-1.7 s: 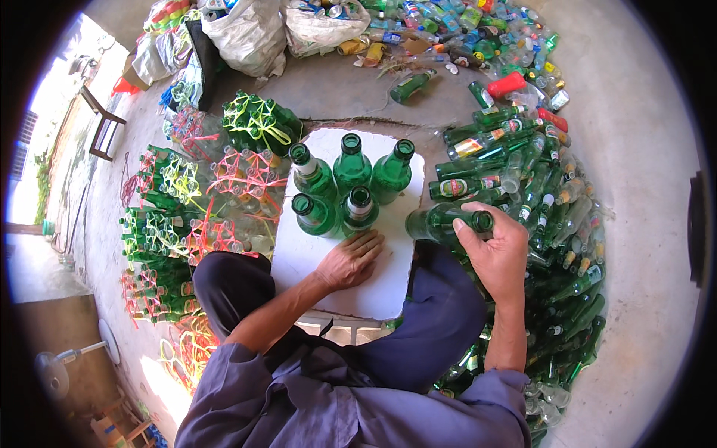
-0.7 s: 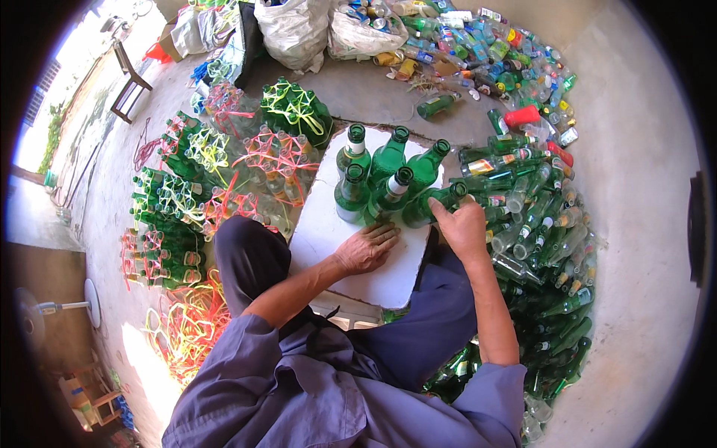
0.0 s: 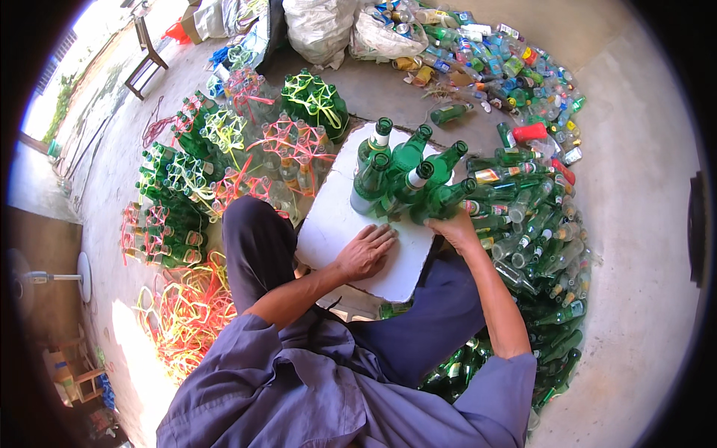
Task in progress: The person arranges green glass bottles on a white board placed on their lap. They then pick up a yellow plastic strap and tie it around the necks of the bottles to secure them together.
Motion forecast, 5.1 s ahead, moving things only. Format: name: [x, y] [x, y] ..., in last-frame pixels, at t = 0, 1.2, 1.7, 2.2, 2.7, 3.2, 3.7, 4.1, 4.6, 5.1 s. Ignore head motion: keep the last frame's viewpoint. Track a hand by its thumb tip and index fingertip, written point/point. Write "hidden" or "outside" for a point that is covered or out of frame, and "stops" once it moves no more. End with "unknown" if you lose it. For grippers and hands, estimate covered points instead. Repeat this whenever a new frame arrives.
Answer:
left hand: [383, 258]/[394, 236] [375, 258]/[387, 242] [360, 248]/[369, 236] [363, 249]/[370, 232] [369, 257]/[375, 236] [368, 257]/[374, 237] stops
right hand: [429, 223]/[431, 214] [428, 230]/[431, 239] [415, 232]/[420, 232] [438, 230]/[440, 230] [461, 262]/[460, 266] [466, 249]/[461, 254] [468, 249]/[459, 257] [471, 245]/[467, 254] [474, 243]/[471, 248] [466, 253]/[460, 254]

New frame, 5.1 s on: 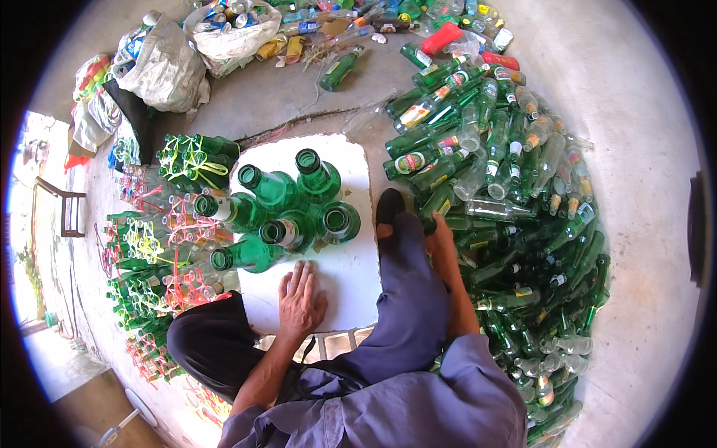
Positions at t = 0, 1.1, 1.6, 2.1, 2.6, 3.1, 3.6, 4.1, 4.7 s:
green bottle with white neck label: [441, 200] [469, 239] [448, 338] [329, 311] [300, 317] [272, 303] [261, 288] [267, 284] [267, 284]
left hand: [320, 294]/[312, 273] [322, 289]/[313, 269] [324, 286]/[314, 263] [313, 290]/[313, 273] [323, 328]/[288, 284] [302, 303]/[262, 276] [290, 287]/[249, 266] [234, 261]/[247, 241] [252, 241]/[264, 226]
right hand: [434, 211]/[429, 213] [465, 261]/[455, 254] [386, 331]/[401, 276] [321, 319]/[323, 296] [310, 315]/[315, 282] [313, 311]/[314, 281] [314, 308]/[316, 281] [312, 254]/[307, 246] [309, 241]/[302, 236]

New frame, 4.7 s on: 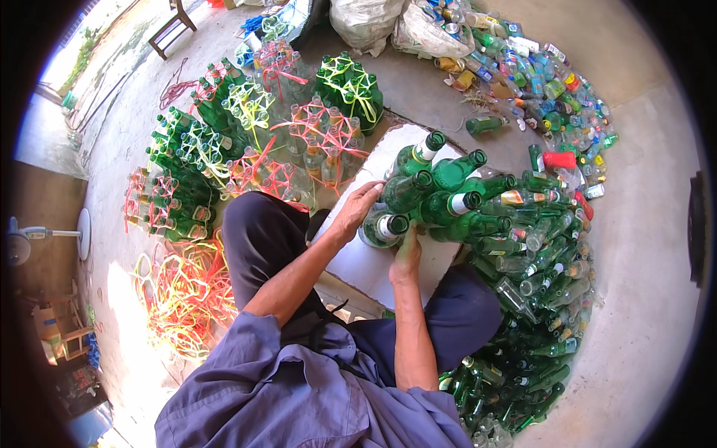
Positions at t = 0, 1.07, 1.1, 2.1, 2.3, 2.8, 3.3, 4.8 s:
green bottle with white neck label: [444, 207] [444, 207] [444, 207] [444, 207] [444, 207] [444, 207] [443, 207] [428, 211]
left hand: [379, 187]/[387, 184] [379, 161]/[394, 163] [379, 161]/[394, 163] [374, 161]/[390, 164] [374, 162]/[388, 165] [378, 165]/[391, 165] [379, 165]/[390, 163] [385, 168]/[389, 163]
right hand: [415, 222]/[402, 214] [378, 244]/[381, 231] [376, 244]/[380, 231] [439, 253]/[442, 245] [440, 251]/[454, 239] [426, 264]/[432, 252] [445, 203]/[451, 206] [475, 240]/[462, 232]

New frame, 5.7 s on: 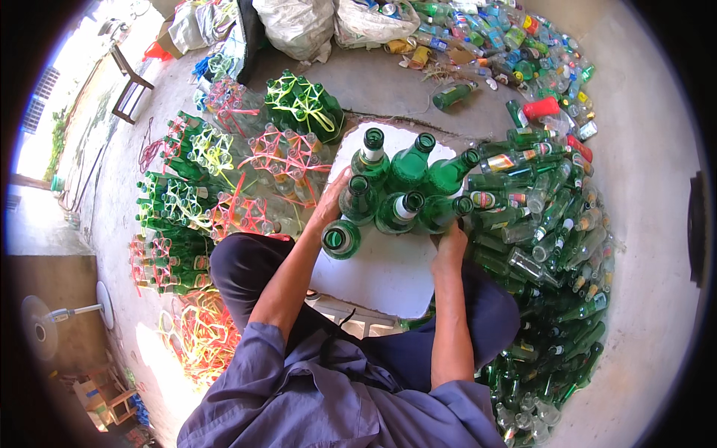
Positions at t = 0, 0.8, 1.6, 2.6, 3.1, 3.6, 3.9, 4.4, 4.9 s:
left hand: [350, 171]/[361, 163] [347, 164]/[366, 163] [356, 178]/[360, 161] [344, 252]/[344, 228] [329, 244]/[338, 230] [342, 250]/[345, 227] [341, 250]/[344, 227] [327, 253]/[324, 233] [335, 266]/[331, 253]
right hand: [453, 213]/[437, 215] [431, 190]/[432, 175] [435, 189]/[436, 177] [447, 180]/[444, 168] [443, 179]/[440, 169] [443, 181]/[438, 172] [442, 180]/[439, 168] [441, 184]/[432, 179] [444, 189]/[435, 187]

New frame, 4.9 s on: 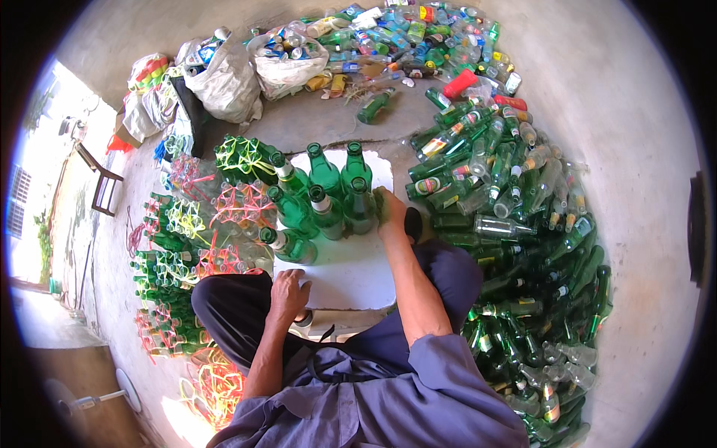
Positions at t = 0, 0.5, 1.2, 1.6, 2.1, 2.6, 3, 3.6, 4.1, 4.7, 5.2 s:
green bottle with red and white label: [450, 196] [450, 196] [450, 196] [450, 196] [453, 196] [452, 198] [454, 206] [427, 219] [342, 247] [338, 245] [338, 242]
left hand: [308, 284]/[301, 274] [322, 287]/[319, 273] [340, 291]/[342, 271] [343, 294]/[343, 272] [348, 289]/[343, 275] [351, 288]/[346, 277] [353, 283]/[347, 274] [352, 281]/[348, 268] [353, 294]/[352, 278] [353, 295]/[353, 284] [349, 292]/[349, 278]
right hand: [381, 188]/[374, 189] [397, 184]/[393, 181] [465, 212]/[459, 212] [444, 213]/[442, 218] [445, 196]/[447, 203] [444, 196]/[442, 198] [454, 209]/[449, 205] [399, 250]/[408, 212] [333, 265]/[339, 248] [329, 262]/[340, 242] [346, 263]/[353, 246]

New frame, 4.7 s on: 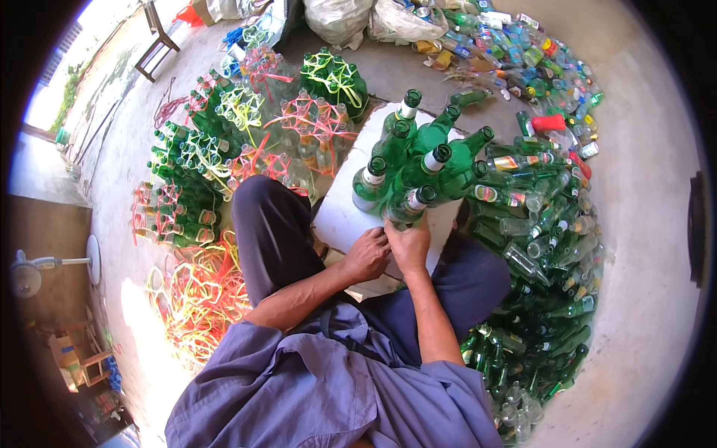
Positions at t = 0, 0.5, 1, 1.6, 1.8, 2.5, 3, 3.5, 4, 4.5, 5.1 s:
green bottle with red and white label: [408, 207] [403, 204] [405, 204] [405, 205] [403, 203] [398, 202] [395, 199] [392, 200] [394, 201] stops
left hand: [386, 258]/[392, 248] [384, 254]/[391, 241] [382, 246]/[382, 244] [382, 245]/[380, 244] [381, 241]/[378, 242] [377, 238]/[382, 235] [379, 238]/[383, 236] [379, 235]/[384, 230] [377, 238]/[382, 233] stops

